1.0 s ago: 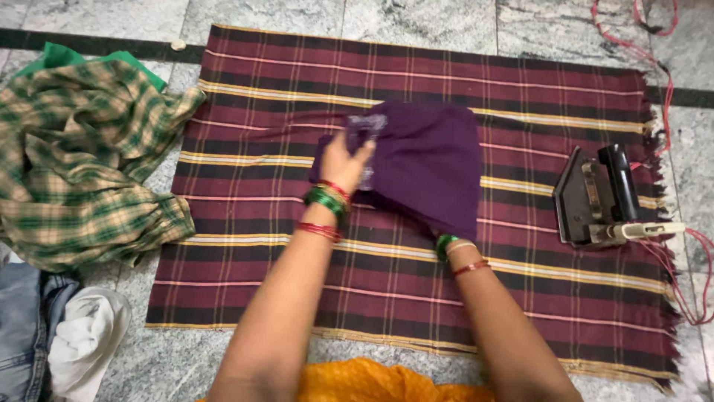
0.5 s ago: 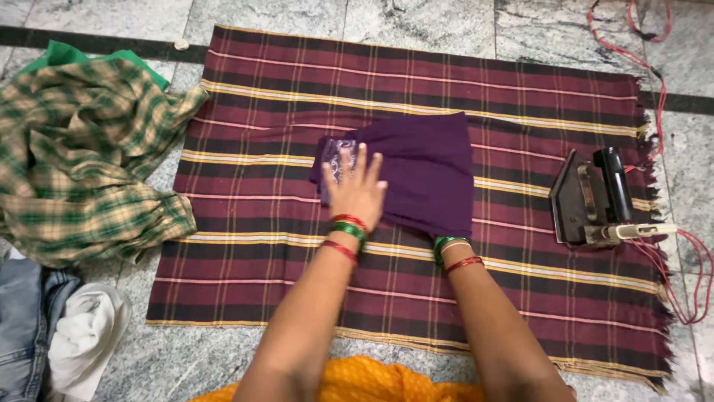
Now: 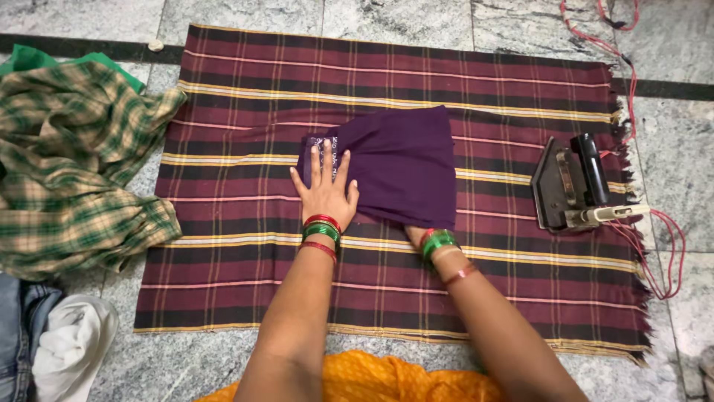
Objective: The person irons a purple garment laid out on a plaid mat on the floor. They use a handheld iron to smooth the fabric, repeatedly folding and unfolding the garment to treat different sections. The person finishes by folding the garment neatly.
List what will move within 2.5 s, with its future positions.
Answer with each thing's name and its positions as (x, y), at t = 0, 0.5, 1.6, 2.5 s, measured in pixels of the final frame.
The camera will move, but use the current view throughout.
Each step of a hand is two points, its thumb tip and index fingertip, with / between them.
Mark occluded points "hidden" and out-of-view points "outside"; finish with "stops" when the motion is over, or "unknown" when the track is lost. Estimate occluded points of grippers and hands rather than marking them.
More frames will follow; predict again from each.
black-handled electric iron with red cord: (570, 185) (570, 185) (557, 193) (436, 186)
right hand: (400, 205)/(410, 186) (392, 148)/(409, 127) (552, 164)/(575, 170) (421, 159)/(453, 160)

